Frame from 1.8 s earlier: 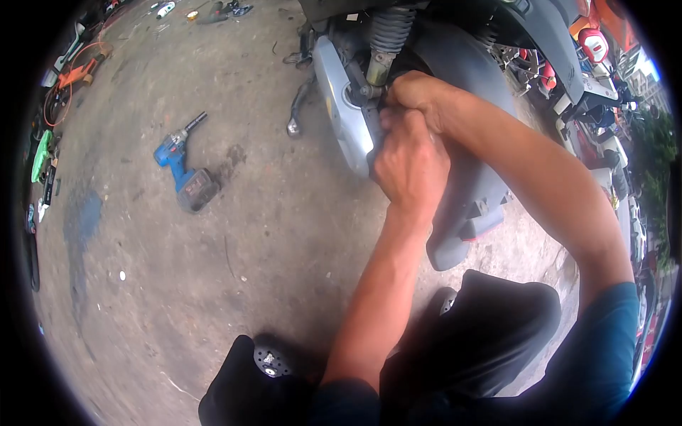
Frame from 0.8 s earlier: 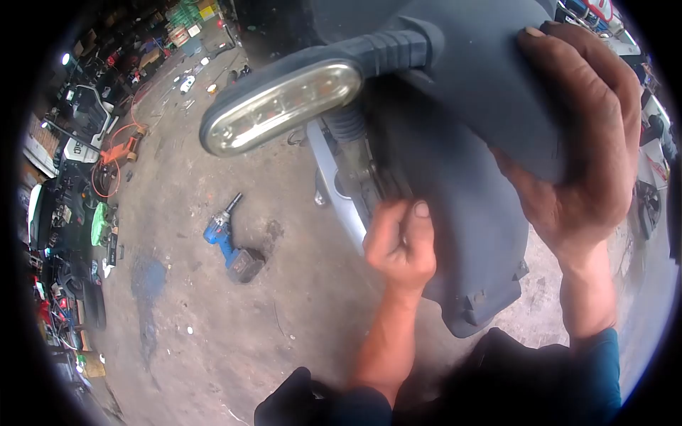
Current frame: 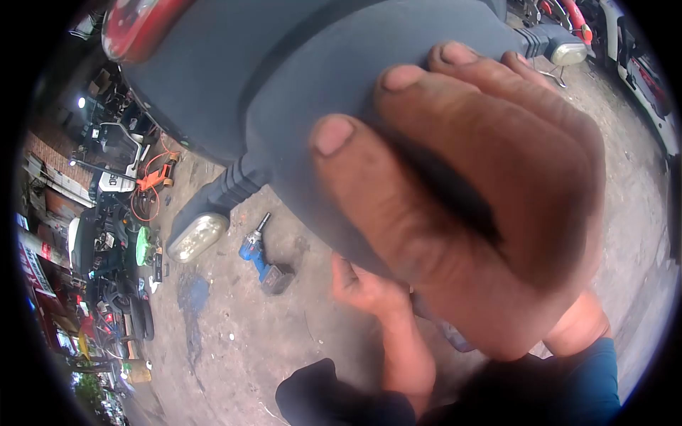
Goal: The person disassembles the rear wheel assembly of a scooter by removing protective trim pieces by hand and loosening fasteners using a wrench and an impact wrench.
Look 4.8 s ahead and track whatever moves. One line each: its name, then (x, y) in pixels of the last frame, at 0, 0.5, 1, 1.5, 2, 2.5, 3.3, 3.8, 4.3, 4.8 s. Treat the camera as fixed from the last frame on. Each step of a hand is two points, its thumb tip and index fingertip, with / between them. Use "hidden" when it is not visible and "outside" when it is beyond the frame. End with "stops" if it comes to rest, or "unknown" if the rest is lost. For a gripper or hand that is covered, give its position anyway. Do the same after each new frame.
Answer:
steel open-end wrench: hidden hidden (340, 332) (371, 322) (358, 372) (402, 373) (370, 365) (345, 353) (313, 312) (381, 340)
left hand: (353, 243)/(361, 233) (367, 299)/(371, 292) (241, 370)/(265, 376) (325, 354)/(336, 337) (375, 328)/(358, 311) (383, 323)/(365, 308) (382, 339)/(369, 317) (376, 366)/(377, 352) (261, 333)/(247, 291) (298, 325)/(299, 323)
right hand: (479, 252)/(433, 244) (405, 356)/(400, 353) (340, 383)/(362, 368) (358, 368)/(356, 356) (378, 388)/(384, 362) (422, 385)/(425, 352) (402, 379)/(401, 349) (364, 374)/(365, 357) (311, 336)/(321, 341) (380, 349)/(387, 351)

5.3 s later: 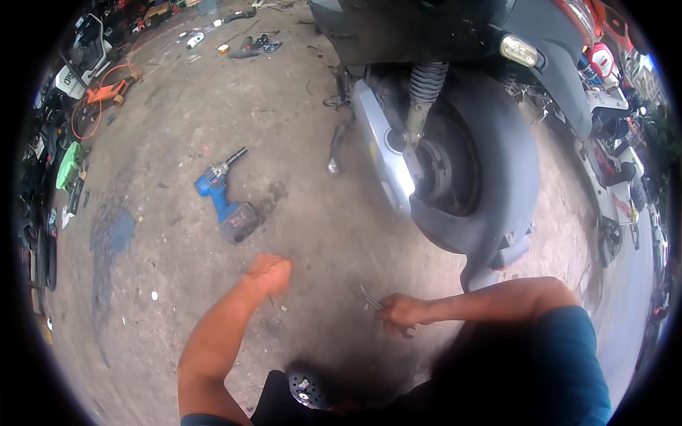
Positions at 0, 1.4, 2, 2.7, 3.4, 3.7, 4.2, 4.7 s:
steel open-end wrench: (378, 307) (424, 156) (410, 176) (370, 278) (338, 275) (338, 285) (362, 276) (335, 298)
left hand: (278, 283)/(278, 280) (307, 271)/(308, 267) (320, 260)/(319, 254) (361, 271)/(356, 273) (317, 287)/(320, 282) (317, 296)/(319, 289) (339, 291)/(341, 280) (309, 310)/(311, 305)
right hand: (379, 314)/(382, 320) (443, 173)/(435, 171) (425, 201)/(419, 199) (385, 292)/(385, 289) (412, 322)/(409, 312) (405, 325)/(401, 315) stops

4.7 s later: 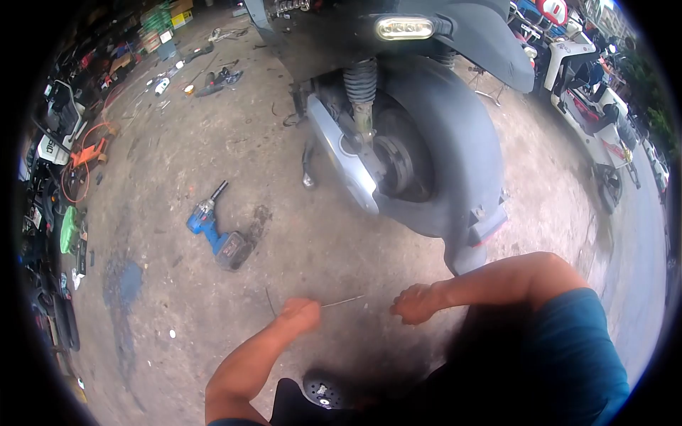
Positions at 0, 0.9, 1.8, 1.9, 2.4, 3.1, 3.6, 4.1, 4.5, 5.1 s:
steel open-end wrench: (332, 304) (346, 299) (343, 304) (335, 313) (340, 310) (341, 306) (344, 303) (349, 305) (369, 309) (540, 176)
left hand: (310, 319)/(311, 314) (328, 304)/(329, 302) (319, 322)/(319, 317) (315, 327)/(315, 324) (324, 323)/(323, 321) (325, 324)/(322, 325) (327, 319)/(327, 316) (334, 319)/(331, 318) (363, 321)/(360, 316) (394, 174)/(372, 155)
right hand: (407, 318)/(401, 311) (402, 326)/(395, 317) (399, 324)/(394, 316) (397, 323)/(393, 315) (399, 326)/(388, 317) (400, 328)/(388, 318) (399, 326)/(391, 316) (397, 327)/(392, 319) (392, 316)/(387, 304) (551, 198)/(543, 193)

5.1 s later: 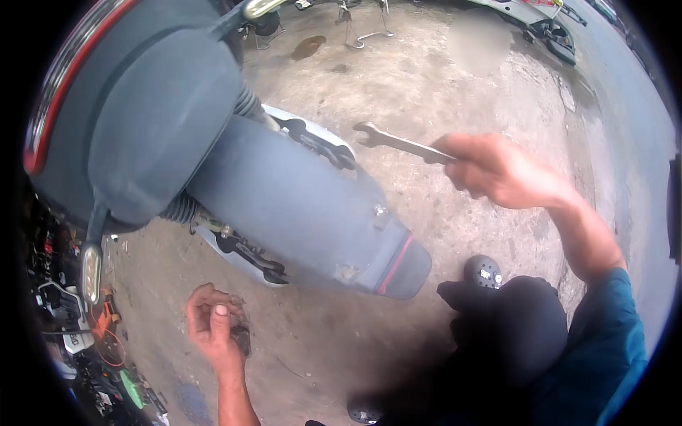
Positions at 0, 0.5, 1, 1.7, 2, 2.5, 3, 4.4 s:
blue cordless impact wrench: (241, 339) (241, 339) (241, 339) (216, 334) (224, 334) (249, 378) (237, 390) (295, 384)
steel open-end wrench: (421, 150) (344, 127) (309, 124) (336, 122) (352, 121) (390, 121) (385, 124) (322, 95)
left hand: (225, 306)/(212, 283) (187, 268)/(180, 267) (212, 339)/(213, 339) (217, 338)/(216, 345) (223, 331)/(220, 332) (236, 375)/(231, 363) (229, 400)/(216, 371) (222, 412)/(204, 388)
right hand: (456, 176)/(442, 171) (365, 143)/(361, 141) (338, 142)/(333, 139) (479, 138)/(488, 150) (510, 143)/(511, 158) (378, 131)/(379, 151) (372, 143)/(376, 154) (325, 103)/(322, 109)

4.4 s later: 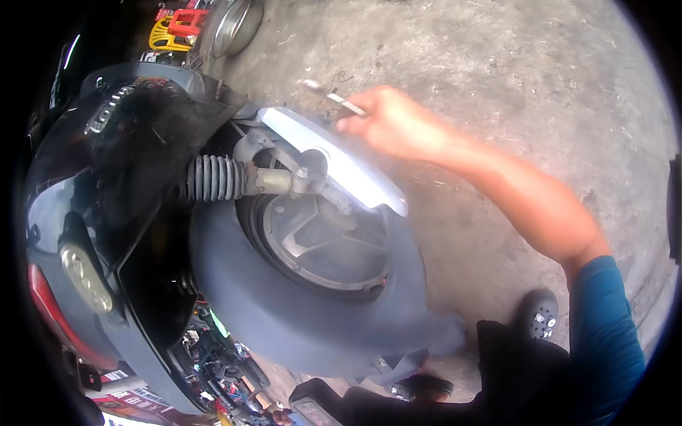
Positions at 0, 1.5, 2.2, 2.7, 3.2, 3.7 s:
blue cordless impact wrench: (318, 405) outside outside outside (147, 373) (152, 325)
steel open-end wrench: (346, 104) (321, 418) (222, 421) (158, 394) (107, 289) (106, 234)
left hand: outside/(259, 401) outside/(296, 416) outside outside (145, 353)/(150, 350) (151, 328)/(153, 327)
right hand: (351, 126)/(353, 124) outside/(336, 410) (222, 419)/outside (163, 397)/(168, 401) (110, 292)/(111, 299) (106, 240)/(111, 247)

